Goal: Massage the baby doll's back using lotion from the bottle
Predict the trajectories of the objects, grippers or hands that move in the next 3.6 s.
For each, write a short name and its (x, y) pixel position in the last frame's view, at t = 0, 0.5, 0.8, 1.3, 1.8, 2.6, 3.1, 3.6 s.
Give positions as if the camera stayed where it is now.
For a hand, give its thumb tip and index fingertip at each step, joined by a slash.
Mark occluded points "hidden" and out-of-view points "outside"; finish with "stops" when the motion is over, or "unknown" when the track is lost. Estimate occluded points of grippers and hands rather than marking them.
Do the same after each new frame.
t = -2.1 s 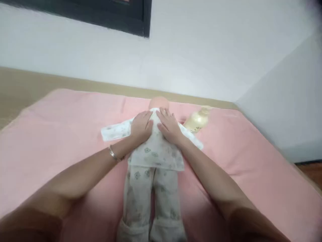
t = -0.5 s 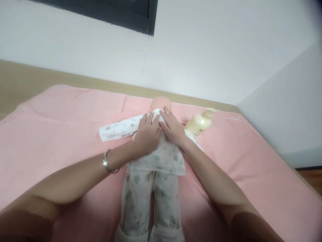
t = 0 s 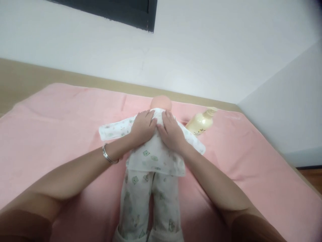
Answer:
left hand: (154, 119)/(156, 115) (153, 117)/(154, 120) (159, 126)/(156, 116) (152, 119)/(154, 115) (152, 120)/(156, 116) (152, 119)/(154, 113) (158, 125)/(158, 115) (154, 121)/(156, 117)
right hand: (159, 123)/(163, 113) (157, 128)/(158, 116) (161, 119)/(162, 109) (159, 125)/(159, 114) (158, 129)/(155, 118) (162, 122)/(162, 112) stops

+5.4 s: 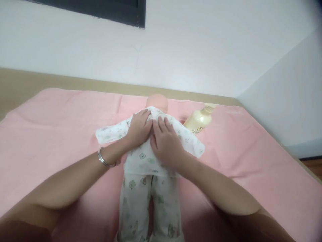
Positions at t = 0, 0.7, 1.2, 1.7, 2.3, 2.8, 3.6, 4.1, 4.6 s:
right hand: (154, 133)/(154, 119) (156, 126)/(157, 113) (158, 124)/(161, 113) (159, 122)/(161, 111) (159, 121)/(161, 114) (159, 123)/(160, 113) (162, 117)/(160, 111) (157, 126)/(154, 113) (156, 129)/(150, 117)

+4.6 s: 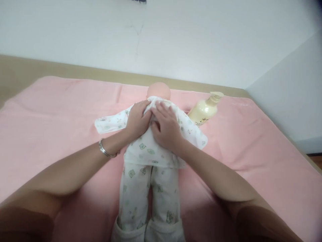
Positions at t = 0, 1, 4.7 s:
right hand: (156, 121)/(150, 107) (202, 81)/(201, 93) unknown

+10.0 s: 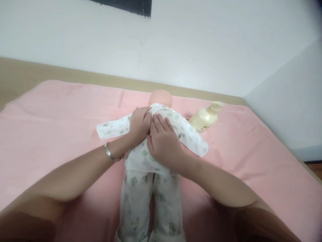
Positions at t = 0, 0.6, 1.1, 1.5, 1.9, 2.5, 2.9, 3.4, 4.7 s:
left hand: (148, 113)/(152, 113) (155, 121)/(158, 111) (155, 120)/(156, 111) (154, 115)/(155, 109) (156, 121)/(153, 112) (154, 115)/(155, 112) (155, 121)/(156, 112) (155, 119)/(155, 111) (153, 116)/(154, 109)
right hand: (150, 133)/(150, 117) (162, 117)/(167, 106) (162, 119)/(165, 109) (158, 127)/(162, 113) (162, 119)/(163, 108) (159, 119)/(162, 108) (159, 122)/(163, 109) (160, 123)/(163, 110) (157, 128)/(157, 114)

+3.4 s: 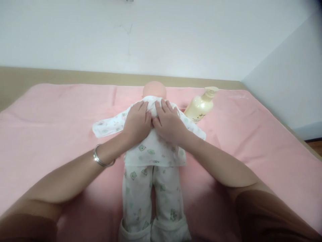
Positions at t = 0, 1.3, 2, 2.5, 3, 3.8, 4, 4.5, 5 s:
right hand: (155, 116)/(157, 103) (152, 122)/(151, 107) (156, 111)/(159, 98) (150, 126)/(149, 109) (151, 126)/(150, 110) (150, 126)/(148, 111) (153, 116)/(152, 103) (155, 116)/(154, 103) (155, 115)/(157, 103)

